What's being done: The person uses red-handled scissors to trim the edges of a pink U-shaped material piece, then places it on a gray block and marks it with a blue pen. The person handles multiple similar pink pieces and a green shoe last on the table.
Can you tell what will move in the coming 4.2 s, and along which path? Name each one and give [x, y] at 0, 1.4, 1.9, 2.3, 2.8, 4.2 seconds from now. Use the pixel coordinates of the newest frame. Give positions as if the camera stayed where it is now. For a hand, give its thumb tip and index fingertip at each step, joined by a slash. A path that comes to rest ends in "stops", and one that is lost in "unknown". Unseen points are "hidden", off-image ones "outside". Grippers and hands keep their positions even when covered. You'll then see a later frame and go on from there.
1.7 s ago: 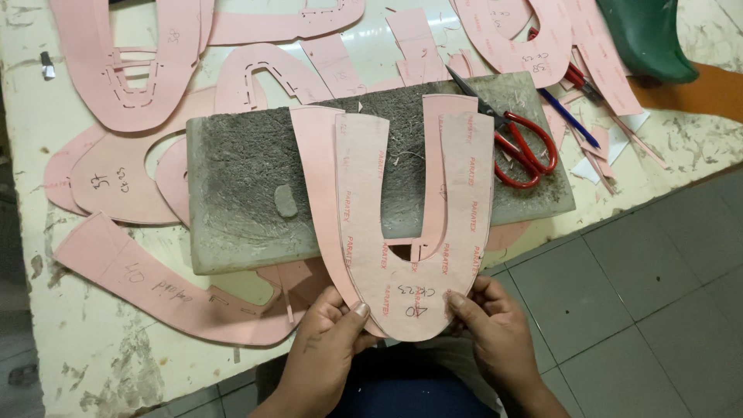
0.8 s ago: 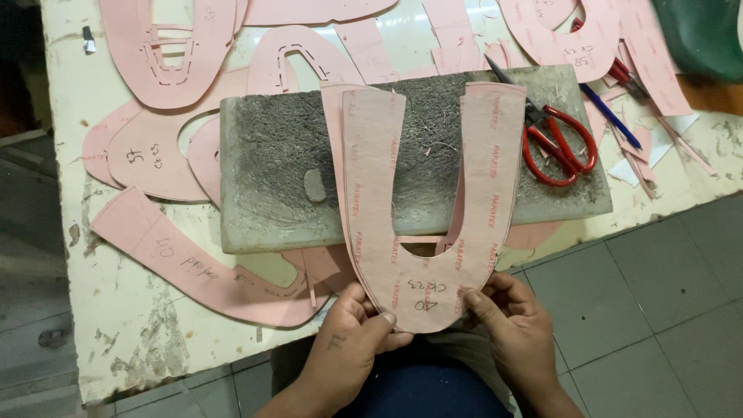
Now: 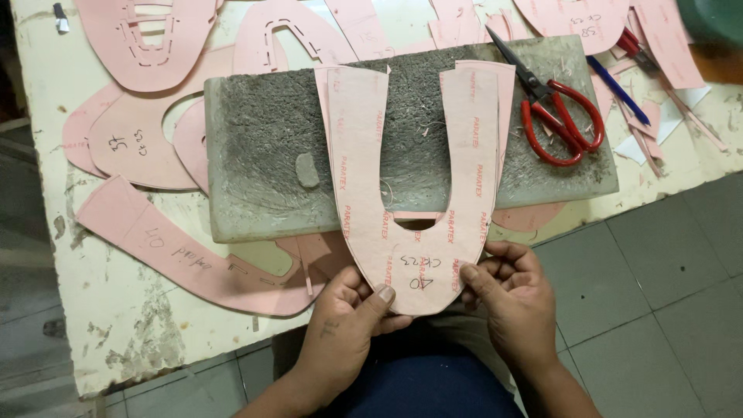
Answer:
pale pink U-shaped pattern marked 40 CK23: [416, 246] [411, 262] [429, 301] [426, 305] [415, 246] [413, 269]
pink U-shaped pattern with dashed slots and crossbar: [414, 235] [411, 252] [430, 292] [427, 297] [414, 241] [412, 262]
left hand: [388, 287]/[396, 273] [357, 258]/[373, 250] [373, 289]/[384, 272] [369, 295]/[379, 277] [359, 245]/[375, 233] [333, 188]/[349, 171]
right hand: [470, 268]/[484, 246] [466, 277]/[464, 270] [515, 259]/[506, 243] [514, 268]/[501, 254] [471, 274]/[454, 261] [444, 289]/[435, 282]

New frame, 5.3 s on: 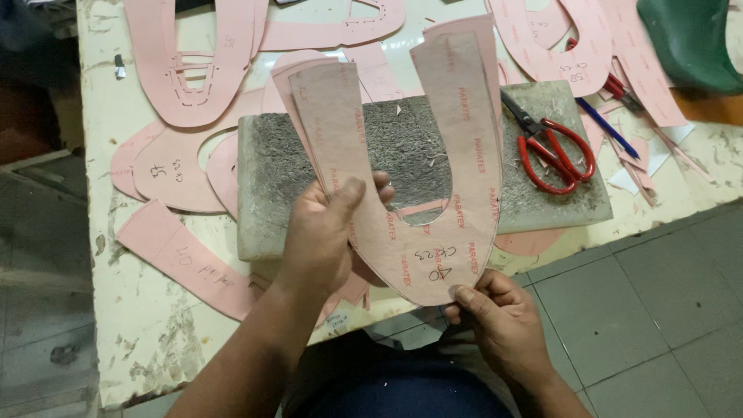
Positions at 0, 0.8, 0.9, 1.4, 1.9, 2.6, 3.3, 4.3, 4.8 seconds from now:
pale pink U-shaped pattern marked 40 CK23: [425, 240] [404, 298] [392, 294] [358, 323] [343, 262] [299, 180] [303, 213] [319, 206] [332, 211]
pink U-shaped pattern with dashed slots and crossbar: [423, 228] [407, 287] [396, 285] [371, 323] [357, 262] [311, 179] [314, 213] [331, 205] [345, 208]
left hand: [354, 182]/[368, 177] [368, 266]/[380, 254] [356, 264]/[374, 246] [344, 306]/[383, 264] [319, 239]/[325, 225] [272, 164]/[278, 150] [283, 195]/[284, 182] [306, 250]/[260, 200] [319, 258]/[285, 222]
right hand: [466, 291]/[460, 291] [561, 262]/[562, 239] [572, 257]/[566, 229] [544, 249]/[544, 199] [539, 199]/[533, 186] [514, 219]/[517, 192] [500, 245]/[496, 227] [448, 169]/[449, 125] [446, 173]/[444, 140]

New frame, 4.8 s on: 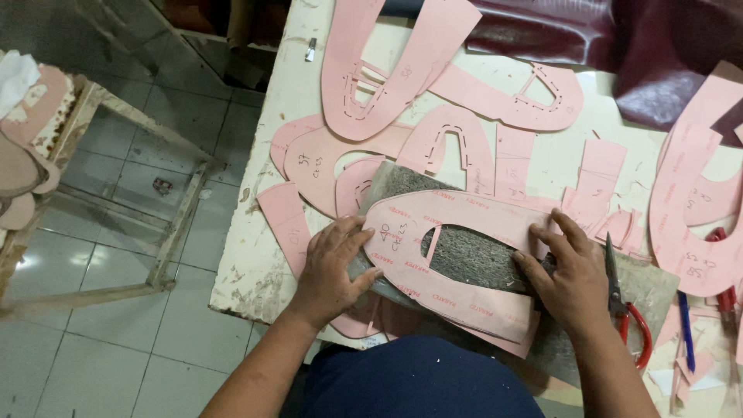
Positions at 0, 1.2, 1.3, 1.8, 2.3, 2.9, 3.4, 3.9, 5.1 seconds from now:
left hand: [380, 275]/[369, 233] [380, 260]/[369, 220] [382, 257]/[366, 212] [378, 241]/[373, 207] [378, 239]/[371, 208] [378, 238]/[376, 206] [373, 236]/[372, 204] [379, 239]/[376, 207] [373, 246]/[371, 219]
right hand: [519, 260]/[536, 232] [466, 330]/[475, 283] [466, 329]/[476, 284] [464, 330]/[478, 284] [467, 330]/[478, 284] [483, 338]/[510, 287] [490, 337]/[525, 303] [528, 320]/[531, 308] [530, 313]/[545, 305]

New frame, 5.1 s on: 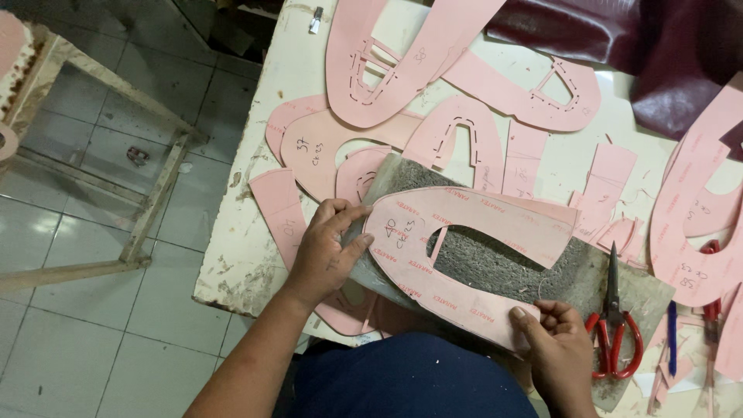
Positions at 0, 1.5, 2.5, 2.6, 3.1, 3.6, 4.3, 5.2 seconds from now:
pale pink U-shaped pattern marked 40 CK23: [414, 242] [413, 237] [411, 234] [410, 234] [399, 235] [392, 229] stops
pink U-shaped pattern with dashed slots and crossbar: [425, 244] [422, 239] [420, 237] [419, 237] [408, 239] [402, 235] stops
left hand: [371, 240]/[370, 211] [428, 254]/[435, 217] [432, 242]/[437, 217] [430, 245]/[444, 217] [422, 243]/[434, 212] [415, 239]/[428, 208] [411, 234]/[431, 211] [409, 234]/[427, 210]
right hand: [521, 312]/[535, 304] [519, 310]/[533, 302] [516, 312]/[530, 304] [512, 312]/[529, 304] [535, 323]/[539, 315] [481, 355]/[520, 306] [476, 347]/[515, 299] [487, 352]/[519, 304]

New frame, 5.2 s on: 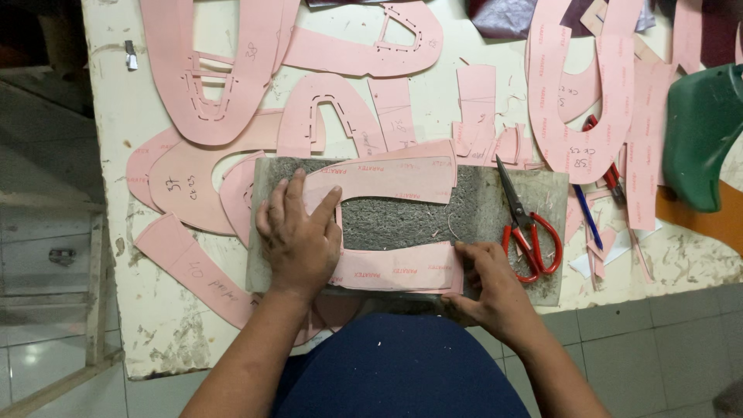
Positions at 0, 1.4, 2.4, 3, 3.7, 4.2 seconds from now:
pale pink U-shaped pattern marked 40 CK23: [316, 225] [313, 223] [327, 225] [337, 226] stops
pink U-shaped pattern with dashed slots and crossbar: [326, 226] [324, 225] [337, 225] [348, 225] stops
left hand: [331, 224]/[338, 194] [328, 222]/[331, 190] [301, 252]/[281, 229] [304, 259]/[274, 225] stops
right hand: [447, 300]/[458, 244] [448, 301]/[459, 244] [460, 273]/[473, 240] [469, 271]/[475, 237] [465, 264]/[481, 246] [467, 254]/[472, 253]

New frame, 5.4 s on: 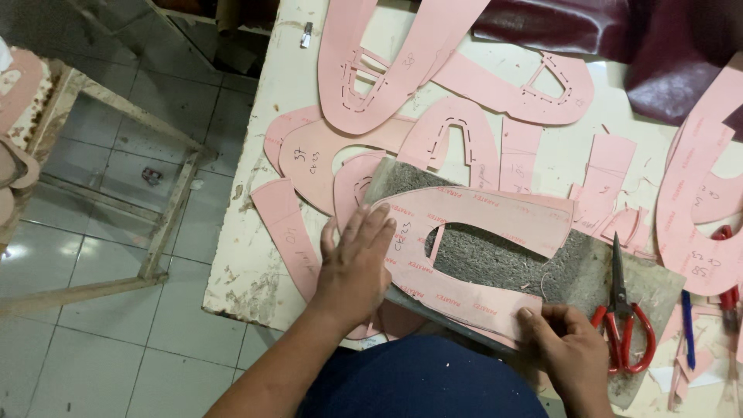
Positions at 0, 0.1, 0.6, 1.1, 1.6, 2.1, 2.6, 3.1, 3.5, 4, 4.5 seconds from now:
pale pink U-shaped pattern marked 40 CK23: [413, 240] [414, 240] [416, 241] [412, 239] [398, 237] [390, 238] stops
pink U-shaped pattern with dashed slots and crossbar: [424, 243] [423, 243] [426, 242] [421, 241] [408, 241] [399, 242] stops
left hand: [379, 265]/[387, 222] [390, 254]/[393, 222] [440, 240]/[441, 202] [440, 237]/[442, 204] [443, 257]/[443, 213] [446, 257]/[436, 209] [451, 265]/[431, 207] [453, 229]/[439, 199] [454, 228]/[439, 181] stops
right hand: [528, 315]/[536, 318] [528, 314]/[534, 316] [533, 312]/[544, 315] [528, 313]/[536, 318] [512, 312]/[520, 315] [525, 340]/[536, 329] [500, 343]/[518, 319] [500, 342]/[517, 318] [502, 343]/[520, 316] [501, 340]/[521, 314] [502, 340]/[526, 311]

